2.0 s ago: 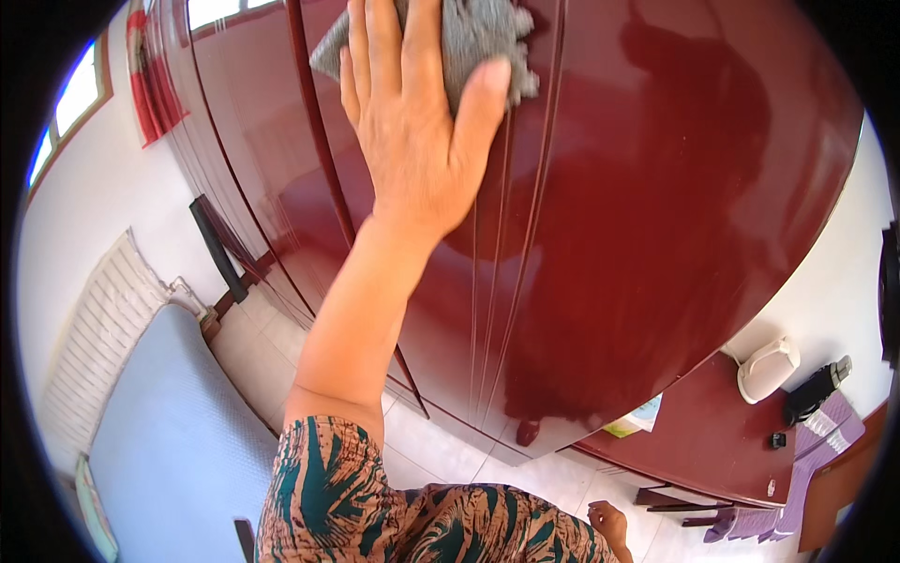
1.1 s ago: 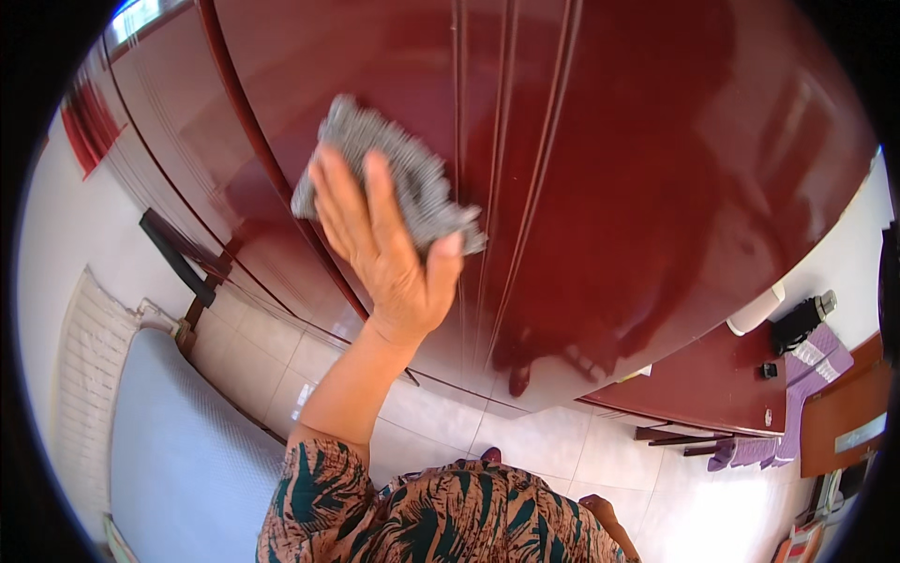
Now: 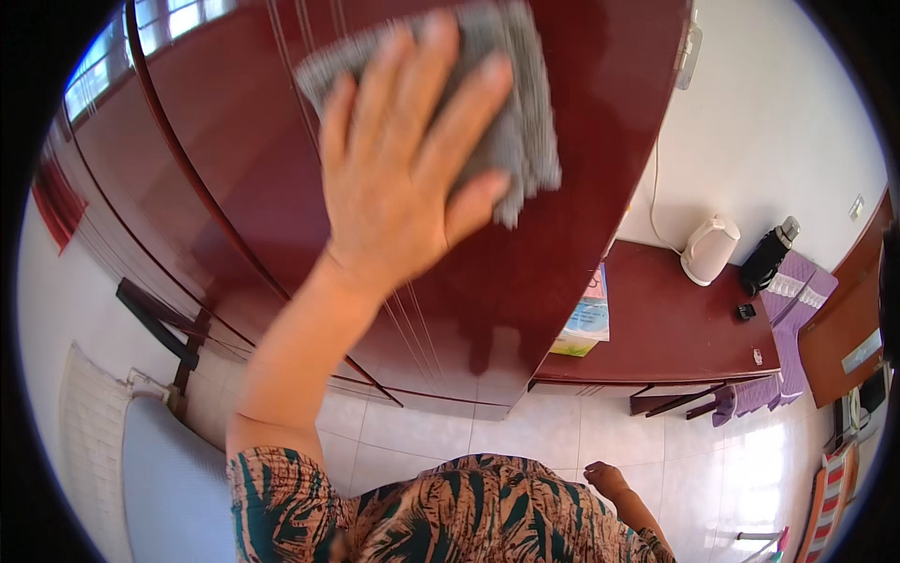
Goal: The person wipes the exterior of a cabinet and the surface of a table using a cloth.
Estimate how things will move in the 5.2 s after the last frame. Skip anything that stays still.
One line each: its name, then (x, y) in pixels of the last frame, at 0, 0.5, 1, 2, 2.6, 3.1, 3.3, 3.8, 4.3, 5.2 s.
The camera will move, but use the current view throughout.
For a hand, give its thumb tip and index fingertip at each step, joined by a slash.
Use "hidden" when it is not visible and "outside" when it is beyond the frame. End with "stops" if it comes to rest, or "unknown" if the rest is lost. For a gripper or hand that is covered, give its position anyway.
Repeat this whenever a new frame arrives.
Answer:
gray cleaning cloth: (453, 106) (502, 142) (507, 347) (447, 330) (390, 361) (345, 286) (426, 304) (511, 351) (409, 321) (351, 343)
left hand: (510, 180)/(488, 69) (573, 212)/(516, 110) (542, 361)/(509, 339) (480, 332)/(418, 326) (368, 356)/(367, 347) (360, 286)/(313, 286) (475, 324)/(413, 295) (546, 370)/(528, 341) (449, 333)/(391, 312) (324, 326)/(336, 311)
right hand: (583, 474)/(586, 473) (617, 487)/(618, 484) (651, 466)/(651, 466) (642, 474)/(641, 473) (624, 476)/(622, 475) (630, 481)/(627, 482) (627, 485)/(622, 485) (633, 477)/(627, 478) (625, 484)/(621, 484) (600, 481)/(602, 475)

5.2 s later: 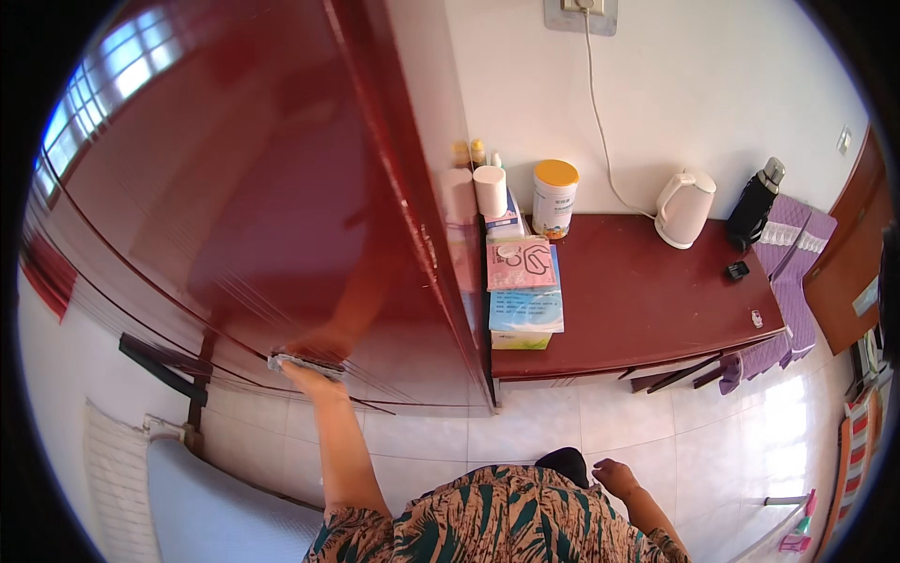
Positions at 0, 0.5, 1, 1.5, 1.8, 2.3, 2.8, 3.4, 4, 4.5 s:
gray cleaning cloth: (309, 366) (410, 360) (497, 406) (537, 396) (539, 308) (482, 324) (471, 256) (466, 271) (474, 197) (423, 271)
left hand: (279, 354)/(293, 338) (457, 352)/(388, 358) (487, 425)/(477, 398) (519, 393)/(520, 380) (488, 413)/(486, 401) (419, 405)/(383, 382) (438, 322)/(339, 324) (450, 322)/(332, 331) unknown
right hand: (590, 474)/(594, 467) (568, 392)/(558, 380) (558, 387)/(536, 370) (551, 376)/(532, 370) (554, 302)/(538, 289) (477, 372)/(485, 329) (463, 284)/(473, 258) (474, 314)/(465, 285) (466, 208)/(471, 195) (442, 330)/(419, 251)

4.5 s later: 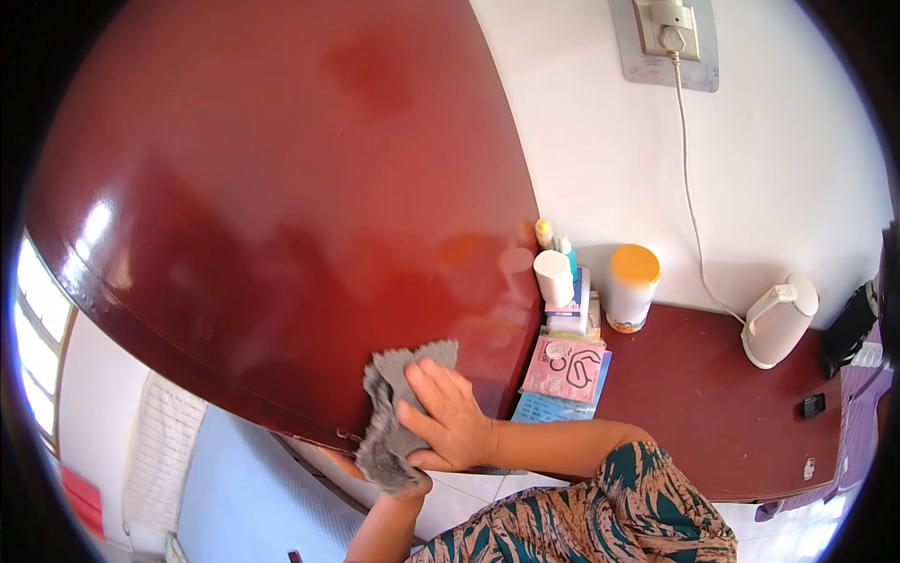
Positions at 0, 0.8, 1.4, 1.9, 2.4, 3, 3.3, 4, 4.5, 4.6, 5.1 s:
gray cleaning cloth: (401, 408) (354, 361) (508, 214) (332, 166) (523, 171) (192, 264) (301, 2) (472, 54) hidden hidden (470, 43)
left hand: (402, 488)/(328, 433) (409, 482)/(331, 429) (401, 464)/(314, 435) (401, 468)/(314, 434) (398, 471)/(305, 433) (413, 463)/(324, 441) (408, 476)/(318, 454) (422, 460)/(335, 441) (419, 467)/(325, 449) (422, 464)/(332, 453) (426, 463)/(335, 453)
right hand: (407, 459)/(396, 395) (373, 417)/(354, 335) (500, 238)/(518, 214) (342, 242)/(349, 122) (513, 184)/(528, 173) (243, 364)/(172, 232) (296, 53)/outside (462, 60)/(484, 59) unknown

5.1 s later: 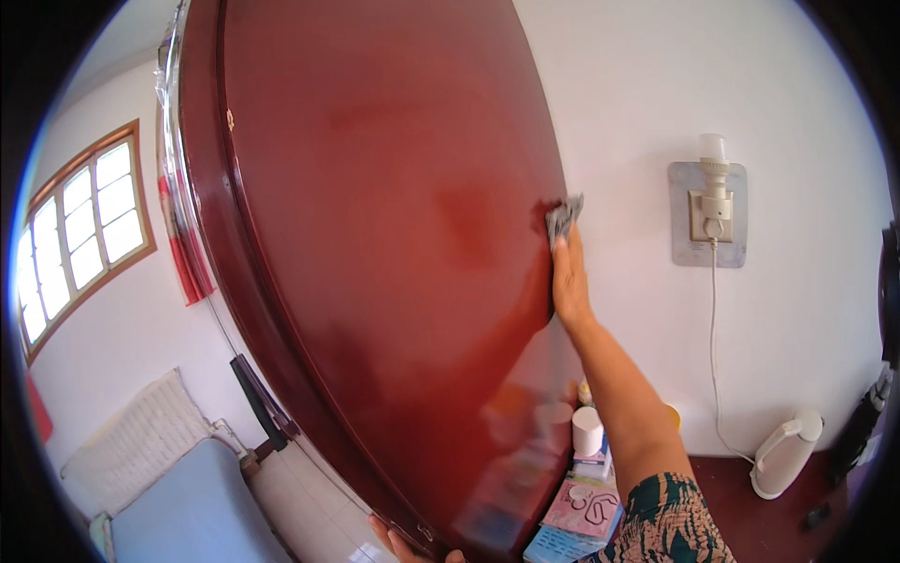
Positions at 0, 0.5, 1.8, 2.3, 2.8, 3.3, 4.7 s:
gray cleaning cloth: (564, 221) (480, 456) (420, 523) outside outside outside (761, 562)
left hand: (460, 552)/(384, 526) (454, 554)/(394, 522) outside outside outside outside outside
right hand: (561, 241)/(571, 221) (458, 502)/(491, 437) (444, 552)/(410, 524) outside outside outside outside/(768, 555)

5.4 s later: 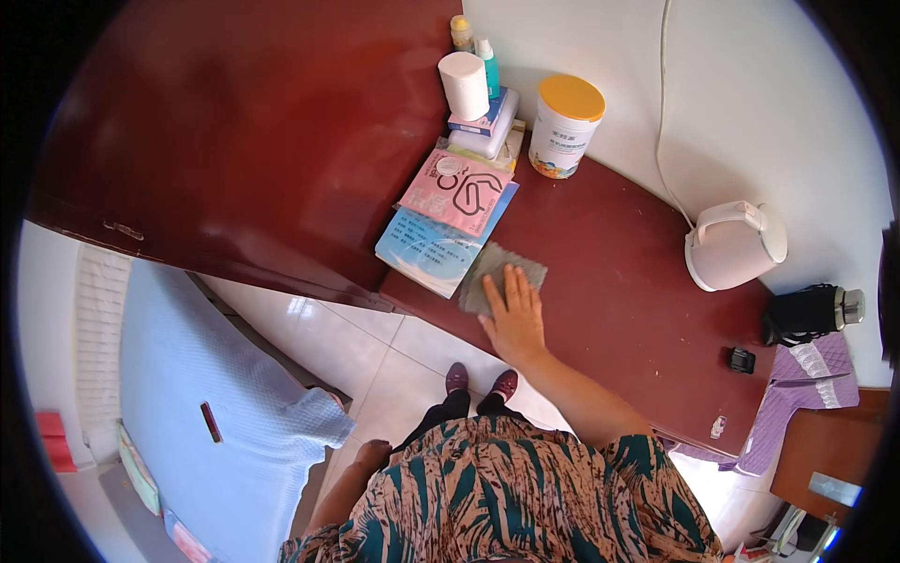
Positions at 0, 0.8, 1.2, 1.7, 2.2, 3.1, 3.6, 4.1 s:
gray cleaning cloth: (502, 281) (435, 322) (398, 298) (550, 356) (507, 329) (621, 363) (601, 325) (604, 325)
left hand: (385, 454)/(387, 452) (373, 412)/(373, 410) (364, 432)/(362, 428) (368, 388)/(368, 386) (401, 374)/(400, 364) (608, 398)/(624, 375) (604, 359)/(610, 318) (574, 352)/(588, 340)
right hand: (484, 316)/(488, 277) (436, 349)/(425, 321) (404, 319)/(391, 292) (551, 384)/(546, 356) (503, 355)/(501, 326) (629, 389)/(651, 360) (654, 428)/(672, 424) (650, 434)/(670, 419)

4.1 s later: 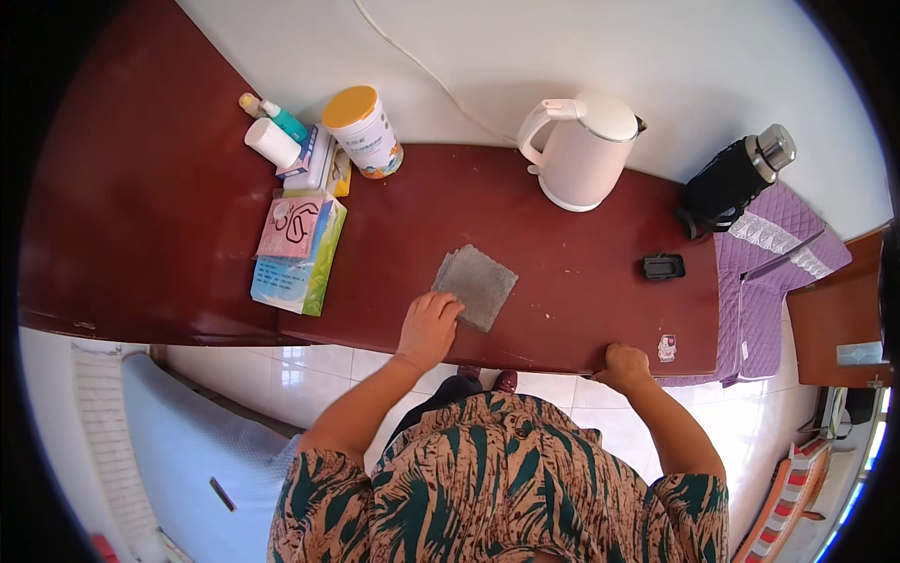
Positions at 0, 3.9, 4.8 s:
gray cleaning cloth: (474, 287) (395, 294) (421, 238)
left hand: (453, 323)/(461, 307) (421, 300)/(402, 268) (449, 250)/(439, 218)

